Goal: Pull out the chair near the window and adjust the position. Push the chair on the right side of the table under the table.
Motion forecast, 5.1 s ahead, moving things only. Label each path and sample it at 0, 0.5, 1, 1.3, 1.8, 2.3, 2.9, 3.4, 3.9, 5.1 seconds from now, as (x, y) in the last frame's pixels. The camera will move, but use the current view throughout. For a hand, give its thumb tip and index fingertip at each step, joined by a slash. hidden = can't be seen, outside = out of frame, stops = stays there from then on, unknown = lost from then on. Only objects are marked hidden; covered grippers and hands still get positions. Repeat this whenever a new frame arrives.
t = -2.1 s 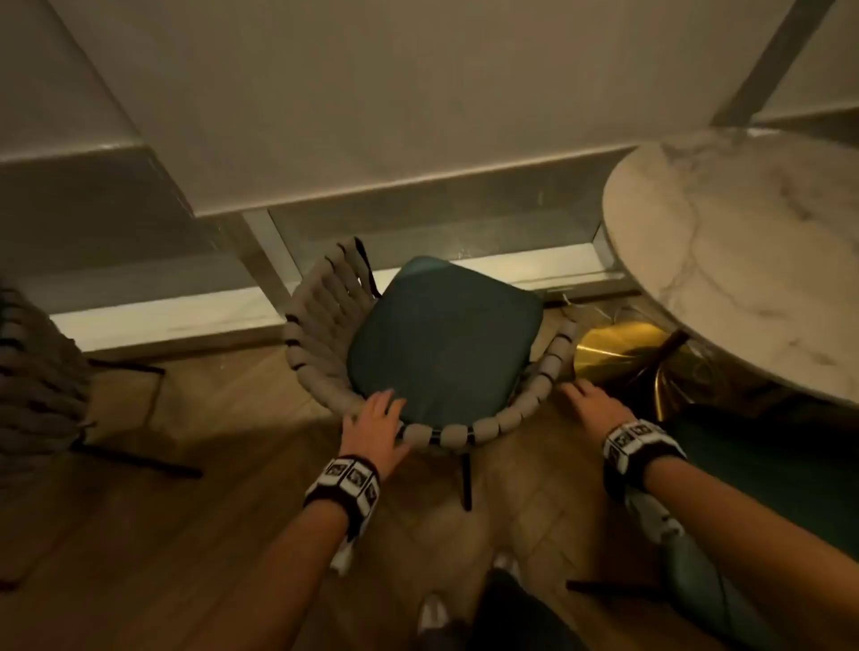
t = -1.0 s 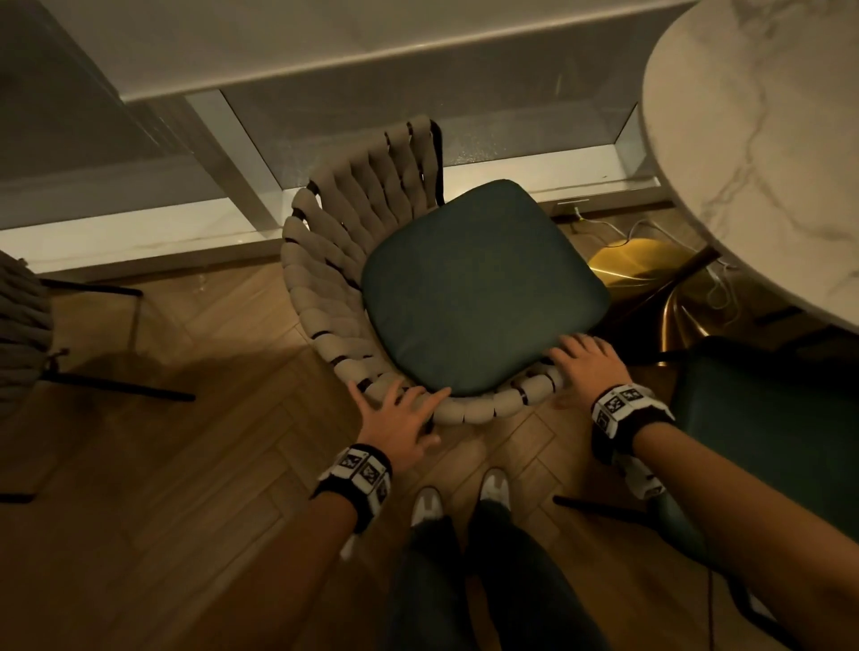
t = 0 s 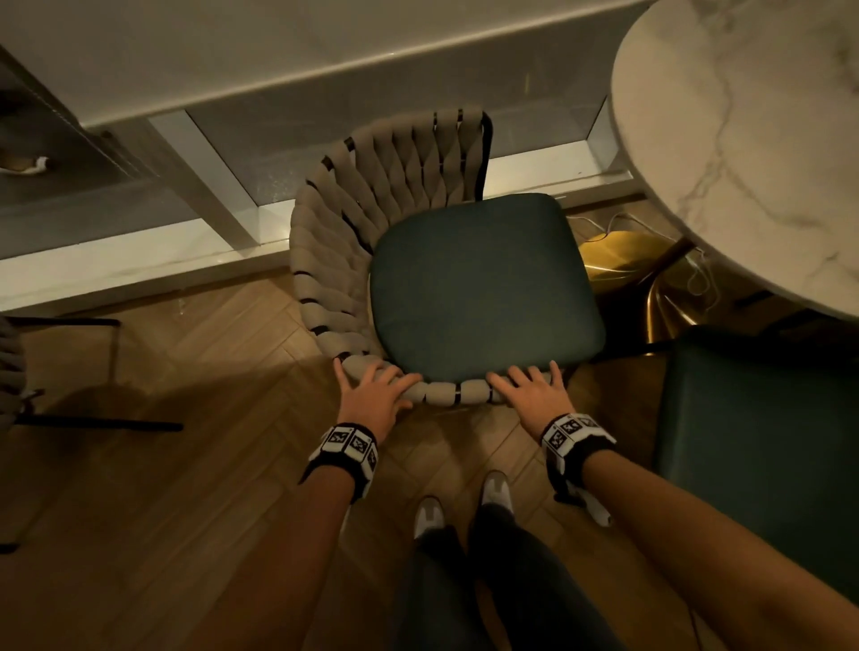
woven grey chair with teal seat: (778, 450) (778, 450) (778, 450) outside outside outside outside outside (856, 484) (766, 397)
left hand: (409, 398)/(420, 372) (475, 408)/(475, 364) (737, 520)/(764, 488) outside outside outside outside (813, 619)/outside (811, 570)/(858, 583) outside
right hand: (519, 392)/(489, 367) (593, 414)/(565, 365) outside outside outside outside outside outside outside outside

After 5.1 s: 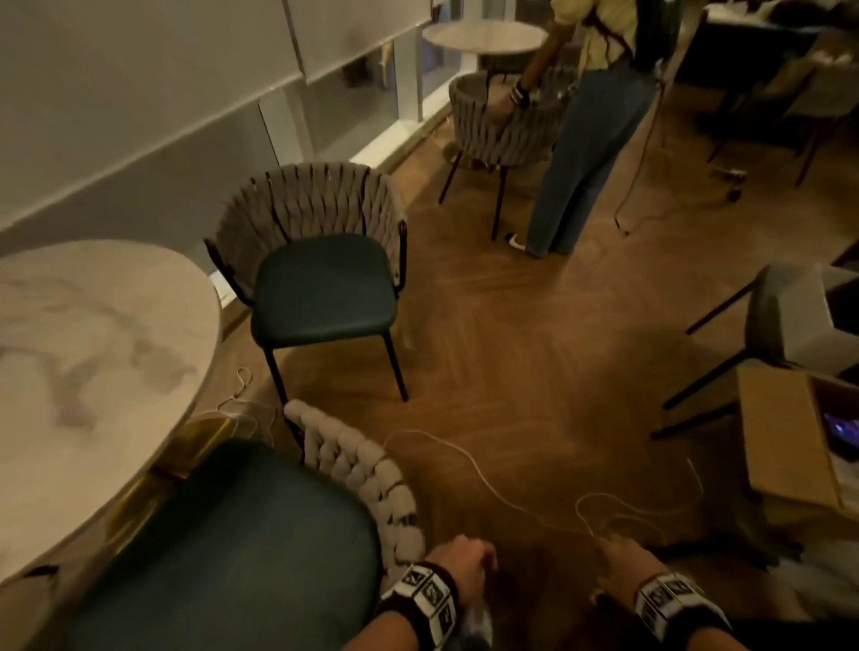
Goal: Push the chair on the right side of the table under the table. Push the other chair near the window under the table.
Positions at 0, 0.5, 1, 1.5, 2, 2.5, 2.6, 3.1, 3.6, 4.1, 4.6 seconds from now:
woven grey chair with teal seat: (322, 268) (322, 268) (322, 268) (324, 258) (327, 274) (341, 287) (341, 292) (327, 292) (297, 280) (296, 280) (275, 275)

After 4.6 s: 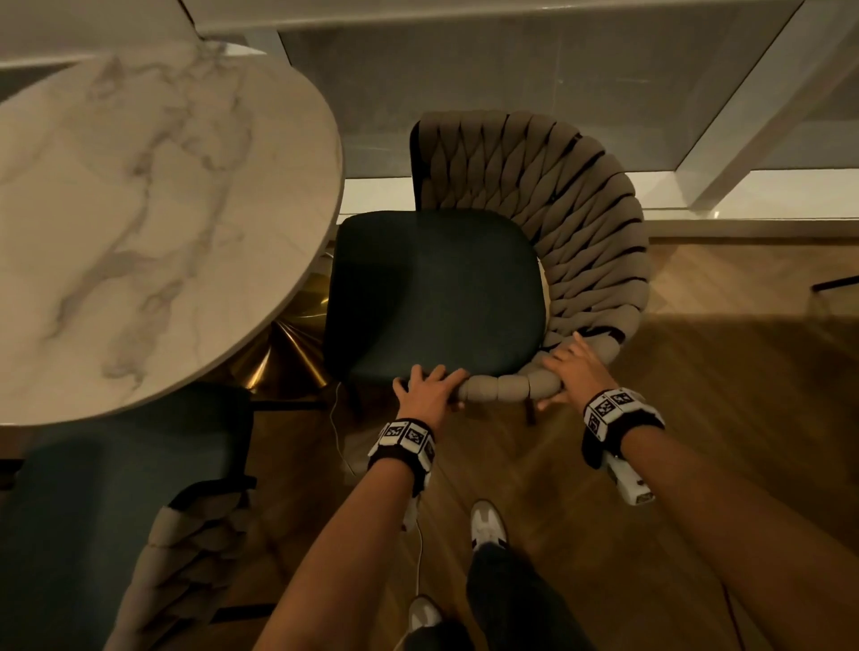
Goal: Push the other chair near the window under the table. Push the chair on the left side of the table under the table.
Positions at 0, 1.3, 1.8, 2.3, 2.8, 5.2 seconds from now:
woven grey chair with teal seat: (114, 537) (114, 537) (114, 537) (78, 553) (78, 529) outside
woven grey chair with teal seat: (476, 275) (484, 253) (491, 253) (491, 253) (491, 253) hidden
left hand: (461, 401)/(468, 374) (436, 376)/(450, 348) (248, 557)/(207, 504) outside outside unknown
right hand: (533, 406)/(538, 362) (514, 388)/(522, 349) (327, 457)/(302, 414) (168, 579)/(123, 561) (159, 570)/(147, 536) unknown

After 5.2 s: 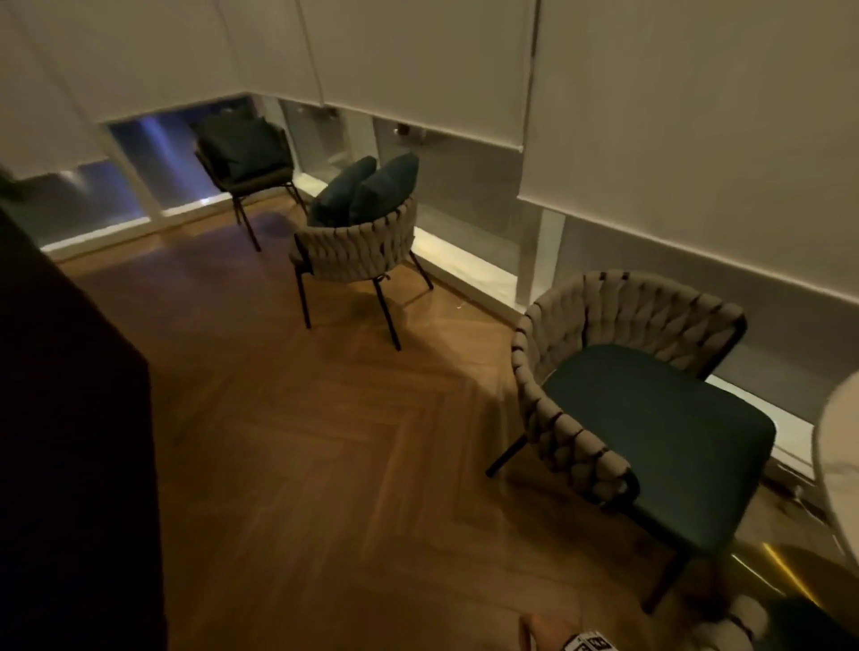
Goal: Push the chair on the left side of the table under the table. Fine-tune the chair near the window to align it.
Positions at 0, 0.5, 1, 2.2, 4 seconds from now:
woven grey chair with teal seat: (638, 409) (638, 409) (622, 380) (652, 382) (659, 386)

